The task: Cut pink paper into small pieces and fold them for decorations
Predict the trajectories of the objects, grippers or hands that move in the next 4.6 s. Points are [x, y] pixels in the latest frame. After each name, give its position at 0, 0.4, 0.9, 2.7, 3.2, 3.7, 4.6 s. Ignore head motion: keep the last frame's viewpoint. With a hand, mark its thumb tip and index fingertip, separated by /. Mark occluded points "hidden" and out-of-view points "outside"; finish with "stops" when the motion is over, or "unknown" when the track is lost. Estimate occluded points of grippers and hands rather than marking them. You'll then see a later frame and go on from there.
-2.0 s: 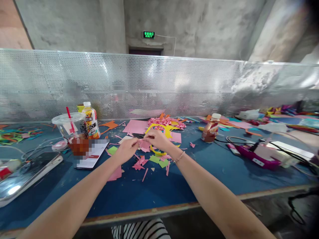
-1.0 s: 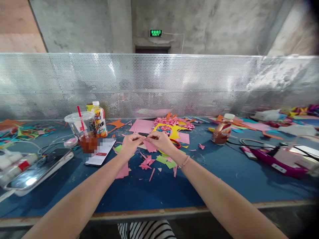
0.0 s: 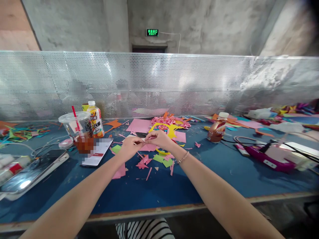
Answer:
yellow-handled scissors: [160, 150] [159, 141] [160, 133] hidden hidden [152, 141] [150, 141]
pink paper piece: [145, 142] [141, 131] [132, 128] hidden hidden [133, 127] [133, 127]
left hand: [145, 143]/[146, 146] [139, 134]/[136, 138] [132, 133]/[131, 133] unknown
right hand: [146, 141]/[145, 141] [160, 149]/[164, 145] [155, 136]/[158, 134] unknown

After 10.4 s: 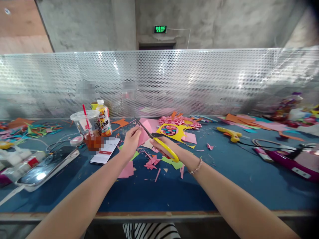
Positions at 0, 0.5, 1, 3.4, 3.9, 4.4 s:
yellow-handled scissors: [156, 139] [157, 136] [156, 139] [161, 142] [162, 142] [163, 142]
pink paper piece: hidden [140, 134] [141, 133] hidden hidden [150, 145]
right hand: [147, 141]/[156, 148] [152, 138]/[155, 143] [150, 141]/[156, 147] [160, 147]/[168, 148] [162, 151]/[167, 148] [163, 149]/[169, 147]

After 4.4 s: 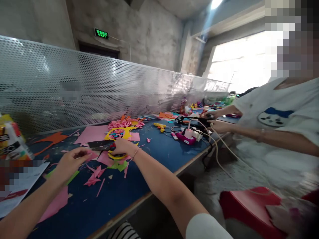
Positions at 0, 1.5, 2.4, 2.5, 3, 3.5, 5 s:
yellow-handled scissors: [110, 147] [106, 136] [100, 140] [99, 141] [102, 138] [104, 137] [123, 146]
left hand: [92, 154]/[90, 152] [88, 149]/[83, 151] [90, 146]/[89, 147] [91, 148]/[89, 148] [89, 151]/[89, 147] [86, 150]/[87, 146] [86, 151]/[90, 147]
right hand: [110, 155]/[116, 150] [97, 145]/[104, 144] [90, 151]/[100, 145] [89, 154]/[99, 145] [91, 150]/[102, 144] [97, 144]/[105, 144] [92, 145]/[91, 146]

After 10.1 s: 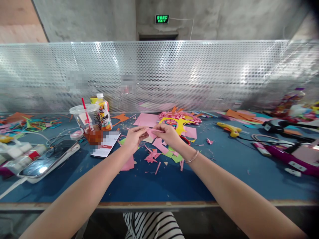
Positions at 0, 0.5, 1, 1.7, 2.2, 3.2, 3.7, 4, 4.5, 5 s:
left hand: [149, 129]/[148, 128] [151, 130]/[150, 130] [151, 131]/[149, 131] [148, 130]/[146, 130] [149, 131]/[147, 131] [151, 134]/[150, 135] [149, 133]/[148, 131] [150, 129]/[149, 134] stops
right hand: [153, 131]/[153, 132] [152, 132]/[153, 133] [153, 132]/[152, 133] [155, 130]/[154, 132] [156, 130]/[156, 132] [153, 133]/[155, 136] [152, 138]/[148, 134] [153, 131]/[153, 133] [151, 133]/[153, 134] [154, 131]/[155, 134]

